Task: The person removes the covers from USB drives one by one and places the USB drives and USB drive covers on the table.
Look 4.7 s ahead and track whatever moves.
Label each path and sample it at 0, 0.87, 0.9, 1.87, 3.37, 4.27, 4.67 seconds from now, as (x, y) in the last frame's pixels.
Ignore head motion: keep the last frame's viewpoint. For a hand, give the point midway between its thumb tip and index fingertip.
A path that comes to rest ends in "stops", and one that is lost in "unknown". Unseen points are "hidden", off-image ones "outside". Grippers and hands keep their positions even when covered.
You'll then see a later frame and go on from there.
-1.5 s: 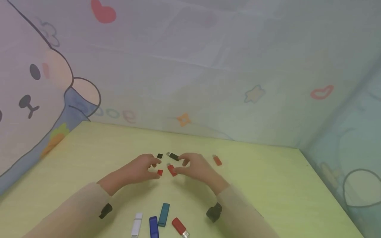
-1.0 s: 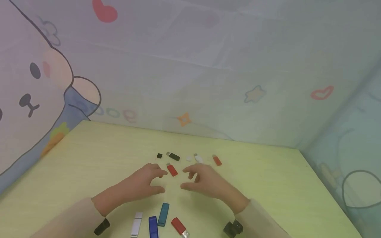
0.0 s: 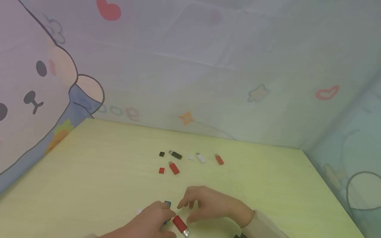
dark red USB drive: (180, 224) (180, 224) (181, 225) (180, 231) (187, 215) (198, 204) (201, 200)
clear USB cap: (187, 233) (187, 233) (186, 234) hidden (176, 217) (187, 204) (189, 199)
right hand: (182, 209) (180, 220) (180, 220) (182, 222) (184, 213) (192, 204) (192, 199)

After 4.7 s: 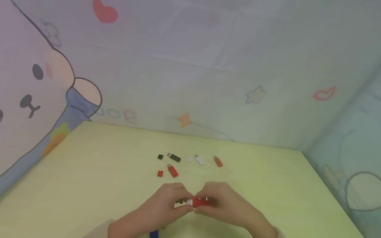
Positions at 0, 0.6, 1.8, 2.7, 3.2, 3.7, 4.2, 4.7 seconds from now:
dark red USB drive: (200, 202) (201, 206) (202, 206) (207, 190) (208, 171) (206, 164) (204, 165) (202, 166)
clear USB cap: (189, 202) (190, 205) (191, 205) (186, 189) (186, 171) (190, 165) stops
left hand: (194, 201) (194, 204) (194, 202) (188, 186) (189, 171) (191, 164) stops
right hand: (192, 202) (193, 206) (193, 203) (200, 189) (202, 171) (200, 163) stops

